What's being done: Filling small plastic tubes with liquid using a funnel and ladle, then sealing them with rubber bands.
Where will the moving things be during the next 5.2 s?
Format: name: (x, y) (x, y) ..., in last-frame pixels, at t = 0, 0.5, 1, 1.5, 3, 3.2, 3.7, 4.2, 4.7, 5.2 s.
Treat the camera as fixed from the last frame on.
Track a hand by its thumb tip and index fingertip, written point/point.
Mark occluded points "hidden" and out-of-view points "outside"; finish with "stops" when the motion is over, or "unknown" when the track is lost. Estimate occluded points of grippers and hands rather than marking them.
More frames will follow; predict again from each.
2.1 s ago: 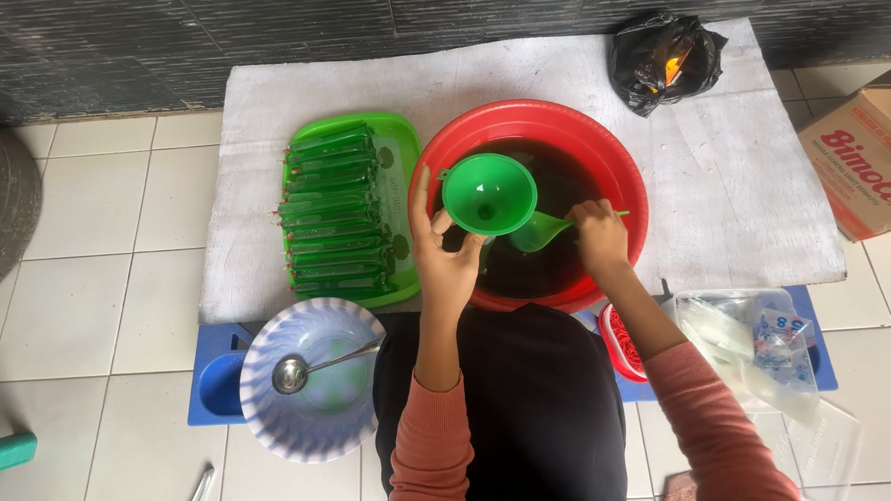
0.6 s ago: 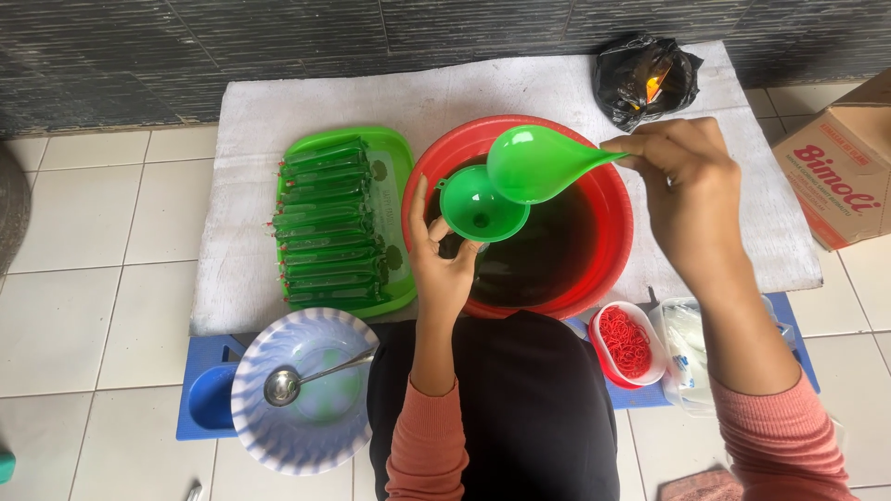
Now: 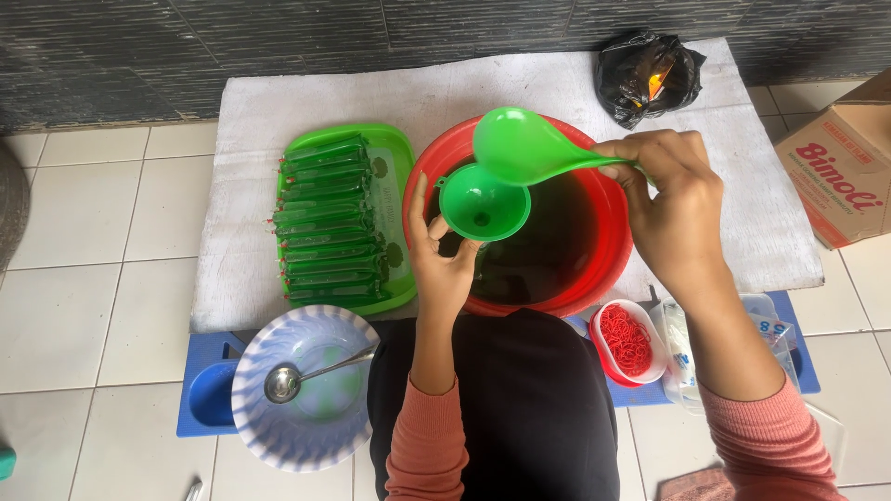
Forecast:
green plastic funnel: (484, 203) (486, 202) (487, 202) (375, 296) (296, 350) (298, 428) stops
green plastic ladle: (533, 149) (543, 229) (546, 225) hidden (327, 395) stops
clear plastic tube of green liquid: (477, 248) (478, 261) hidden hidden (255, 428) (269, 414) (381, 387) (587, 473) outside (599, 494)
left hand: (480, 231)/(424, 183) (485, 230)/(420, 177) (485, 231)/(422, 180) (364, 322)/(255, 276) (256, 424)/(205, 416) (258, 421)/(195, 413) (374, 401)/(328, 377) (634, 431)/(609, 415) (635, 475)/(627, 442) (625, 455)/(624, 451)
right hand: (620, 159)/(598, 150) (584, 238)/(579, 234) (581, 244)/(570, 236) (472, 254)/(467, 258) (311, 345)/(311, 348) (296, 387)/(290, 383) (417, 384)/(403, 352) (642, 439)/(613, 388) (625, 475)/(615, 462) (652, 484)/(614, 471)

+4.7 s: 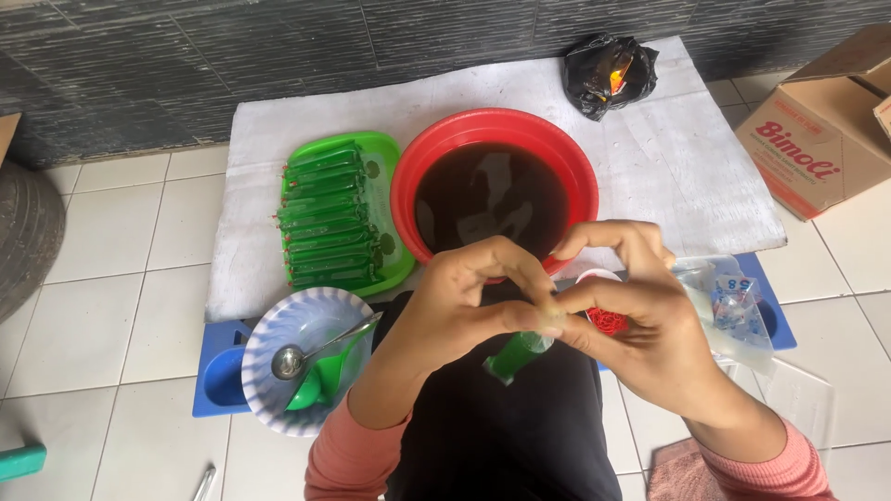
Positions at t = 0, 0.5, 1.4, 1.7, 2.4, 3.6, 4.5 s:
clear plastic tube of green liquid: (521, 351) (529, 339) (541, 348) (532, 320) (523, 330) (569, 373) (592, 310)
left hand: (550, 314)/(543, 290) (552, 315)/(551, 312) (560, 323)/(540, 327) (551, 303)/(547, 307) (523, 294)/(513, 318) (578, 312)/(555, 332) (618, 290)/(596, 292)
right hand: (548, 322)/(543, 319) (562, 317)/(536, 315) (586, 324)/(556, 263) (518, 336)/(532, 314) (510, 356)/(512, 322) (563, 355)/(538, 372) (599, 302)/(603, 300)

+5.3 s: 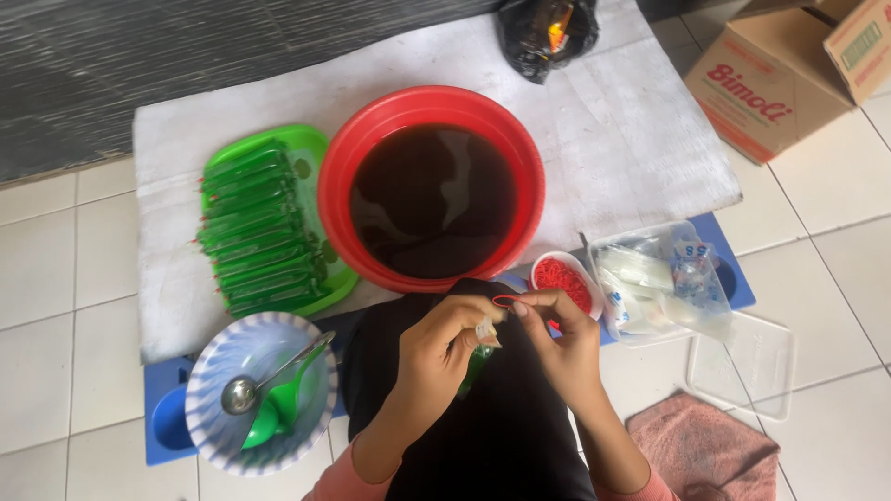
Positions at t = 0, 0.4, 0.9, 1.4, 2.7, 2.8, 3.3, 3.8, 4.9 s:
clear plastic tube of green liquid: (477, 362) (432, 403) (404, 386) (465, 418) (481, 437) (446, 404) (434, 409) (439, 332) (428, 328)
red rubber band: (505, 301) (453, 349) (464, 321) hidden hidden (441, 314) hidden hidden hidden
left hand: (481, 322)/(485, 333) (431, 354)/(447, 361) (390, 326)/(402, 334) (410, 351)/(426, 367) (445, 351)/(445, 365) (389, 324)/(397, 326) (413, 333)/(411, 328) (427, 337)/(434, 338) (424, 359)/(447, 361)
right hand: (522, 309)/(521, 305) (470, 339)/(469, 338) (569, 280)/(572, 310) (422, 414)/(443, 426) (441, 374)/(452, 397) (477, 327)/(500, 338) (473, 332)/(481, 339) (428, 382)/(415, 374) (422, 349)/(419, 329)

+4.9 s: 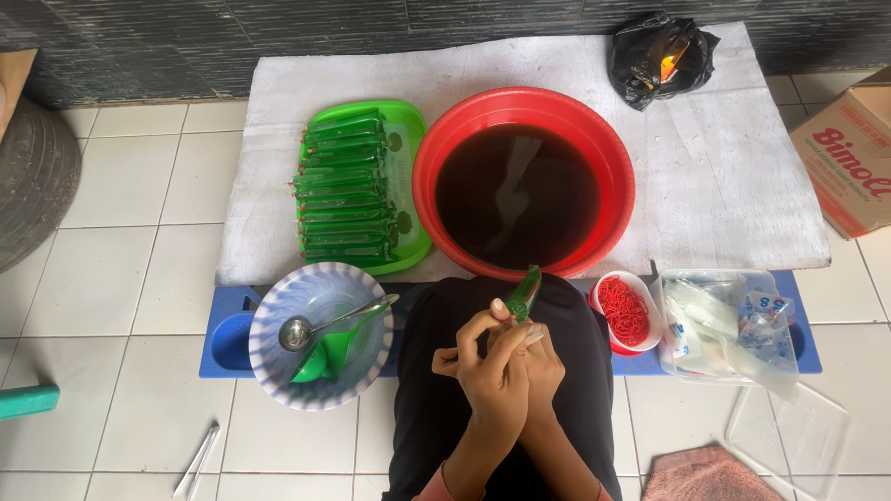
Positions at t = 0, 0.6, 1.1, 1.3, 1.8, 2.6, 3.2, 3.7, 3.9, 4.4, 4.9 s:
clear plastic tube of green liquid: (523, 296) (503, 315) (522, 339) (520, 321) (524, 329) (495, 359) (504, 348) (514, 343) (507, 356) stops
red rubber band: hidden (521, 334) (541, 326) (546, 320) hidden hidden hidden hidden hidden hidden (523, 341)
left hand: (513, 324)/(536, 331) (484, 287)/(489, 298) (500, 315)/(502, 322) (512, 320)/(511, 324) (538, 320)/(531, 330) (497, 376)/(507, 352) (495, 358)/(502, 349) (527, 346)/(521, 346) (526, 342)/(509, 349) (525, 363)/(522, 342) (515, 329)/(509, 325)
right hand: (502, 319)/(504, 300) (555, 368)/(539, 383) (596, 311)/(554, 316) (581, 330)/(540, 310) (508, 348)/(508, 344) (523, 362)/(523, 360) (503, 359)/(512, 350) (525, 345)/(529, 340) (518, 345)/(520, 339) (513, 345)/(512, 339) (542, 331)/(530, 314)

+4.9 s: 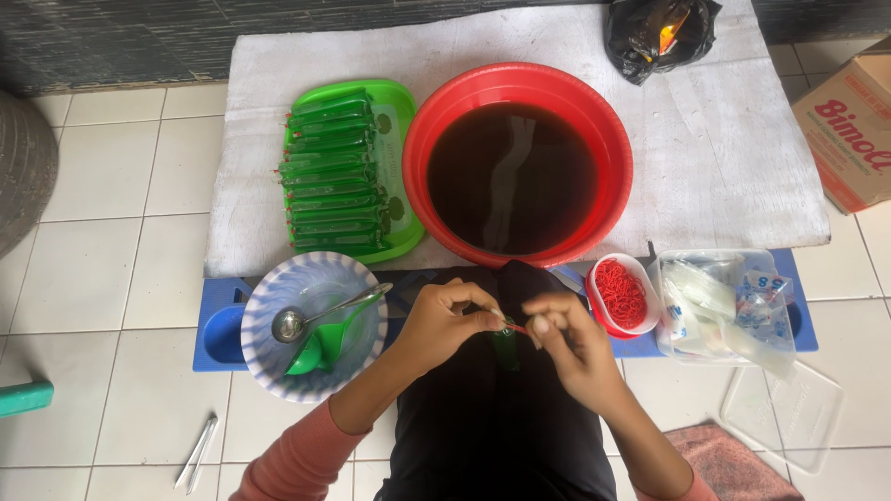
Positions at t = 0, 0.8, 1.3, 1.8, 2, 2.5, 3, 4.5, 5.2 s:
clear plastic tube of green liquid: (505, 345) (520, 337) (512, 334) (527, 325) (520, 341) (510, 349) (510, 346) (505, 342) (529, 328)
red rubber band: (519, 330) (528, 310) (526, 320) (525, 321) (524, 321) (525, 335) (528, 323) (502, 306) (535, 298)
left hand: (510, 318)/(505, 314) (518, 326)/(525, 331) (518, 328)/(503, 331) (523, 317)/(522, 319) (512, 316)/(523, 338) (510, 319)/(509, 327) (500, 319)/(508, 334) (504, 309)/(494, 308) (515, 303)/(532, 318)
right hand: (538, 320)/(526, 303) (534, 315)/(533, 285) (525, 327)/(541, 312) (552, 324)/(538, 311) (564, 308)/(538, 304) (560, 338)/(554, 345) (552, 303)/(525, 273) (567, 346)/(522, 270) (573, 319)/(578, 241)

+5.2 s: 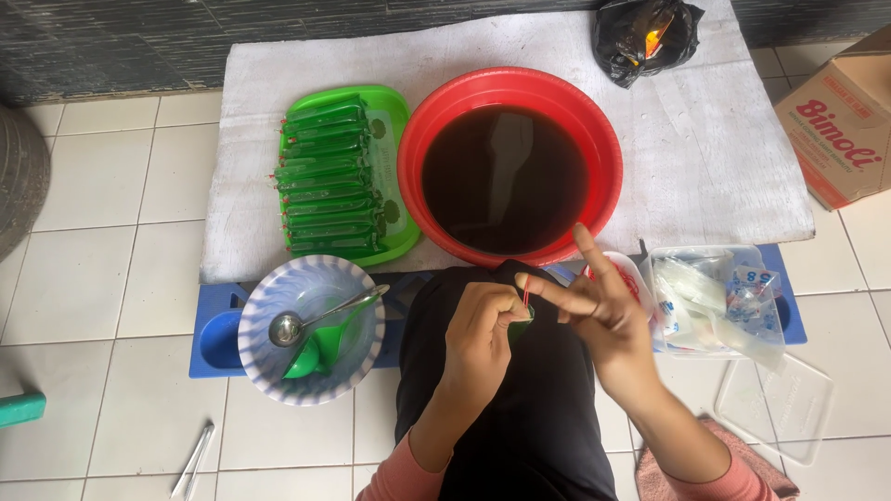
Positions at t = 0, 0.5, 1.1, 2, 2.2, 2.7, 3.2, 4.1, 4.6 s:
clear plastic tube of green liquid: (519, 323) (529, 382) (495, 354) (521, 369) (511, 342) (506, 335) (517, 328) (518, 374) (414, 289)
red rubber band: (525, 295) (516, 333) (516, 340) (516, 351) (530, 339) (512, 325) (518, 323) (530, 320) (349, 271)
left hand: (506, 299)/(522, 314) (512, 320)/(515, 333) (489, 320)/(500, 341) (508, 336)/(508, 353) (495, 333)/(508, 356) (492, 328)/(495, 321) (517, 333)/(519, 301) (521, 335)/(539, 319) (347, 285)/(345, 265)
right hand: (563, 314)/(566, 238) (569, 315)/(535, 310) (552, 323)/(534, 301) (550, 330)/(540, 335) (561, 335)/(528, 295) (523, 338)/(549, 261) (547, 325)/(542, 299) (608, 275)/(577, 251) (451, 295)/(439, 290)

